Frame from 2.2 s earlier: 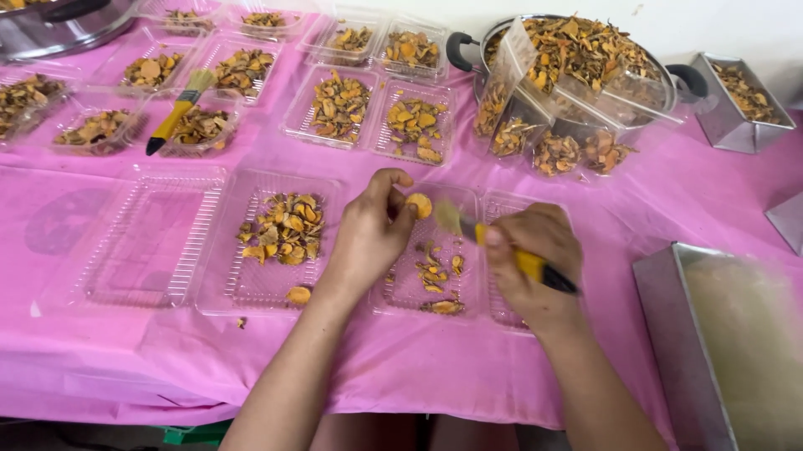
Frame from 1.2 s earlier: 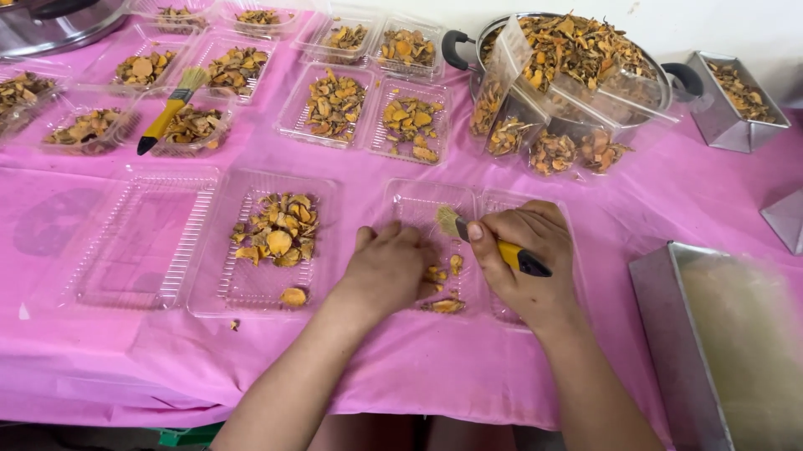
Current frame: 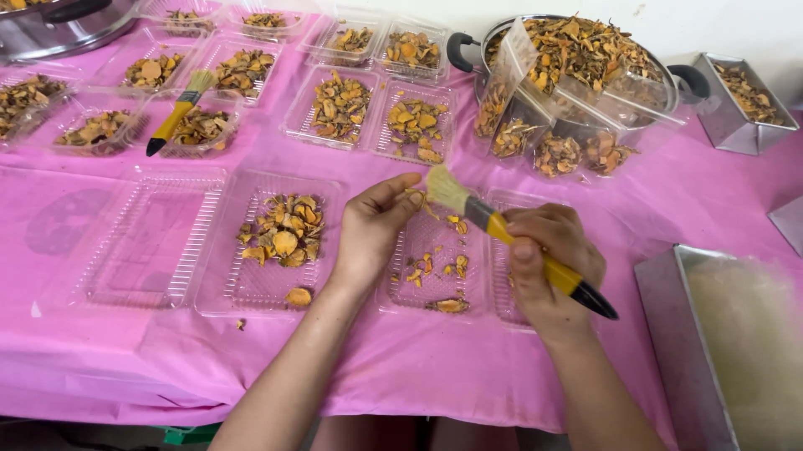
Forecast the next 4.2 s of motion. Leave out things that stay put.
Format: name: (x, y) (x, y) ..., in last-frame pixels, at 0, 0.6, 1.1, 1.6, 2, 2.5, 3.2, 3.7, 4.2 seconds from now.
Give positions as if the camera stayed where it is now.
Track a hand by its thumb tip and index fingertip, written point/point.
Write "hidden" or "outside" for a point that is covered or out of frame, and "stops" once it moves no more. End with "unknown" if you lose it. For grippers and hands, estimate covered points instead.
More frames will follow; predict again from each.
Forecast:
yellow-handled brush with black tip: (518, 242) (511, 258) (513, 246) (524, 250) (522, 245) (525, 240) (518, 248) (543, 222) (533, 198)
left hand: (421, 198)/(420, 171) (426, 212)/(415, 159) (298, 217)/(292, 213) (421, 273)/(417, 268) (433, 233)/(434, 231) (427, 204)/(429, 191) (285, 223)/(280, 214) (466, 214)/(465, 212) (448, 230)/(451, 231)
right hand: (514, 238)/(507, 233) (491, 234)/(494, 249) (492, 225)/(496, 242) (510, 223)/(510, 241) (510, 228)/(504, 240) (523, 228)/(512, 230) (490, 224)/(497, 244) (530, 198)/(533, 220) (518, 176)/(519, 200)

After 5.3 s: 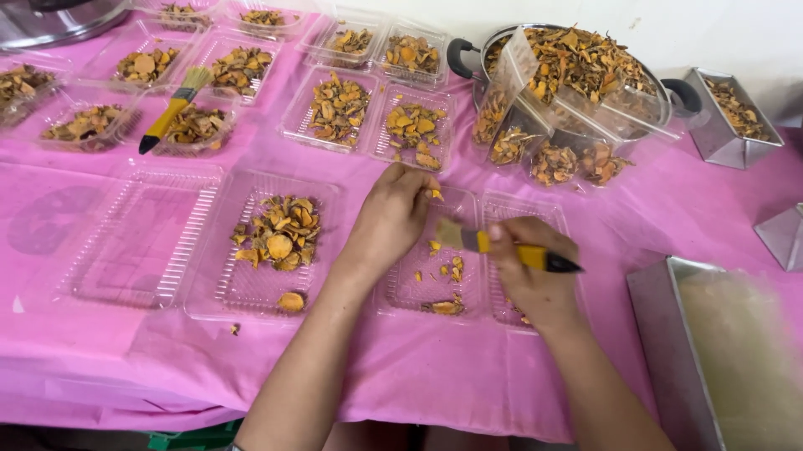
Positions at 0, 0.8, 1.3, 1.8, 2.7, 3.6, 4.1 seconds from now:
long orange-brown dried slice: (444, 307) (444, 307) (444, 307) (444, 307) (454, 315) (438, 194) (422, 191)
left hand: (428, 195)/(436, 188) (445, 270)/(432, 241) (430, 248)/(432, 249) (416, 204)/(421, 207) (452, 318)/(447, 309) (427, 201)/(444, 188) (417, 192)/(433, 193)
right hand: (493, 227)/(493, 235) (494, 217)/(495, 225) (496, 219)/(498, 230) (475, 249)/(477, 247) (511, 224)/(503, 234) (512, 226)/(497, 238) (498, 234)/(488, 239)

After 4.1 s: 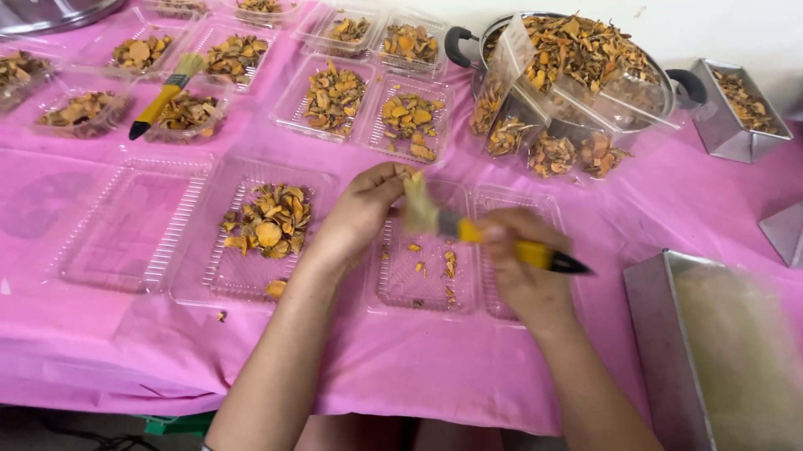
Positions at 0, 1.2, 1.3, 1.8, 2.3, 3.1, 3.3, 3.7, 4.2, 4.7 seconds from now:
yellow-handled brush with black tip: (497, 239) (462, 214) (460, 215) (457, 218) (458, 217) (486, 229) (514, 227) (497, 244) (495, 234) (492, 230)
left hand: (409, 182)/(426, 183) (418, 264)/(421, 267) (424, 264)/(423, 254) (444, 276)/(437, 260) (453, 275)/(453, 268) (415, 183)/(423, 180) (420, 184)/(428, 180) (424, 184)/(430, 178) (419, 190)/(425, 178) (266, 233)/(274, 232)
right hand: (489, 226)/(479, 231) (450, 222)/(447, 198) (449, 222)/(446, 198) (449, 229)/(445, 202) (447, 226)/(446, 201) (478, 227)/(474, 207) (498, 217)/(489, 208) (478, 228)/(480, 227) (473, 225)/(468, 220) (474, 219)/(471, 218)

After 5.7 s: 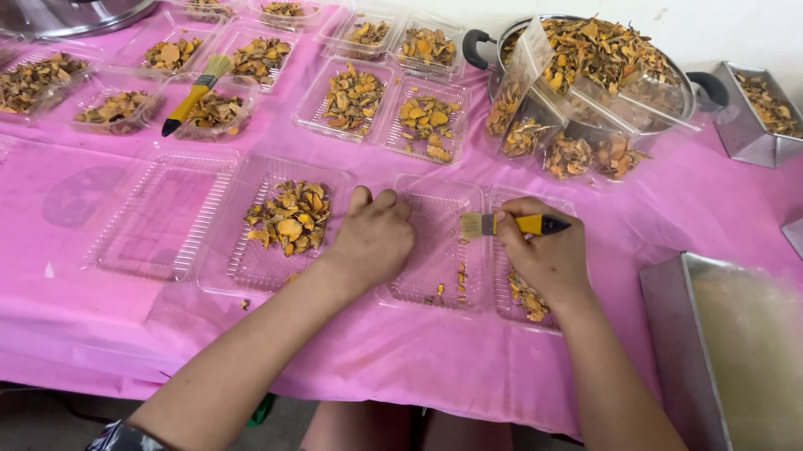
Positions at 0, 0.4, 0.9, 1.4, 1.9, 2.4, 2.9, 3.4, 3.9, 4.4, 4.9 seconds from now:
yellow-handled brush with black tip: (514, 224) (527, 211) (505, 227) (477, 249) (487, 257) (503, 258) (491, 261) (483, 263) (496, 265) stops
left hand: (400, 238)/(399, 239) (453, 216)/(452, 217) (404, 223)/(411, 203) (395, 206)/(399, 190) (392, 202)/(395, 192) (393, 198)/(395, 192) (393, 198)/(396, 191) (393, 199)/(395, 193) (391, 199)/(393, 197) stops
right hand: (500, 213)/(498, 211) (514, 203)/(514, 198) (487, 215)/(490, 223) (457, 248)/(456, 245) (470, 244)/(473, 258) (488, 242)/(486, 260) (474, 248)/(477, 262) (468, 249)/(469, 266) (469, 254)/(464, 264) (463, 261)/(471, 271) (464, 258)/(467, 264)

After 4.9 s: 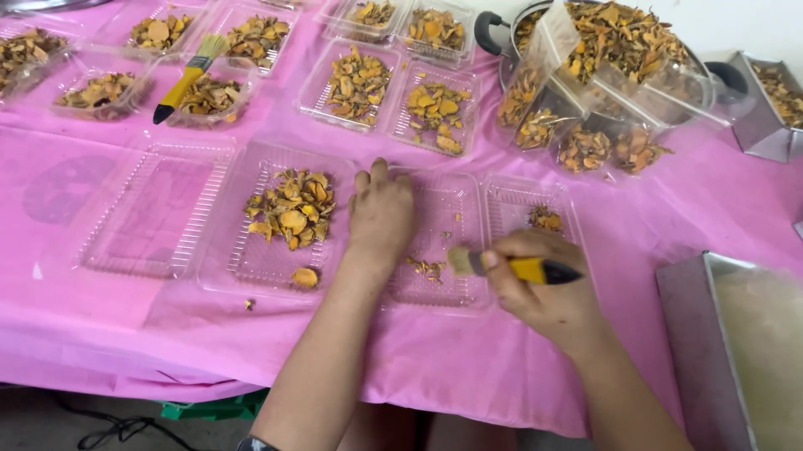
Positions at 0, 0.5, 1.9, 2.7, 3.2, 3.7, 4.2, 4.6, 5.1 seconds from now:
yellow-handled brush with black tip: (514, 267) (491, 236) (558, 203) (569, 203) (567, 207) (564, 210) (552, 214) (543, 217) (484, 214)
left hand: (400, 194)/(401, 193) (398, 193)/(402, 190) (445, 196)/(448, 202) (455, 229)/(456, 232) (445, 230)/(447, 233) (430, 235)/(432, 237) (427, 256)/(420, 249) (407, 250)/(403, 249) (425, 255)/(418, 255)
right hand: (484, 258)/(487, 264) (474, 239)/(476, 226) (546, 186)/(542, 185) (550, 189)/(549, 189) (547, 195)/(547, 196) (544, 198)/(543, 199) (532, 203)/(533, 203) (519, 207)/(521, 201) (477, 217)/(476, 194)

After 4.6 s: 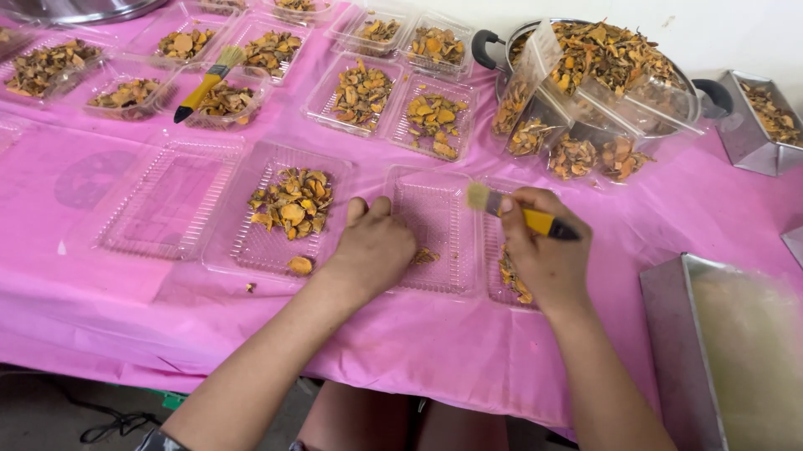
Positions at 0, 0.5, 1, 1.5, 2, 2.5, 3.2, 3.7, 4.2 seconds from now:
yellow-handled brush with black tip: (523, 214) (470, 212) (470, 212) (479, 210) (510, 223) (505, 217) (518, 228) (502, 227) (498, 236)
left hand: (401, 248)/(397, 248) (417, 253)/(411, 254) (427, 249)/(421, 250) (418, 235)/(415, 245) (427, 192)/(431, 187) (422, 196)/(427, 192) (412, 188)/(418, 186) (278, 185)/(269, 184) (404, 270)/(404, 249)
right hand: (500, 204)/(503, 199) (462, 214)/(463, 193) (463, 213)/(463, 192) (471, 209)/(471, 190) (507, 215)/(503, 210) (498, 216)/(498, 203) (504, 219)/(504, 213) (486, 217)/(490, 215) (483, 222)/(484, 223)

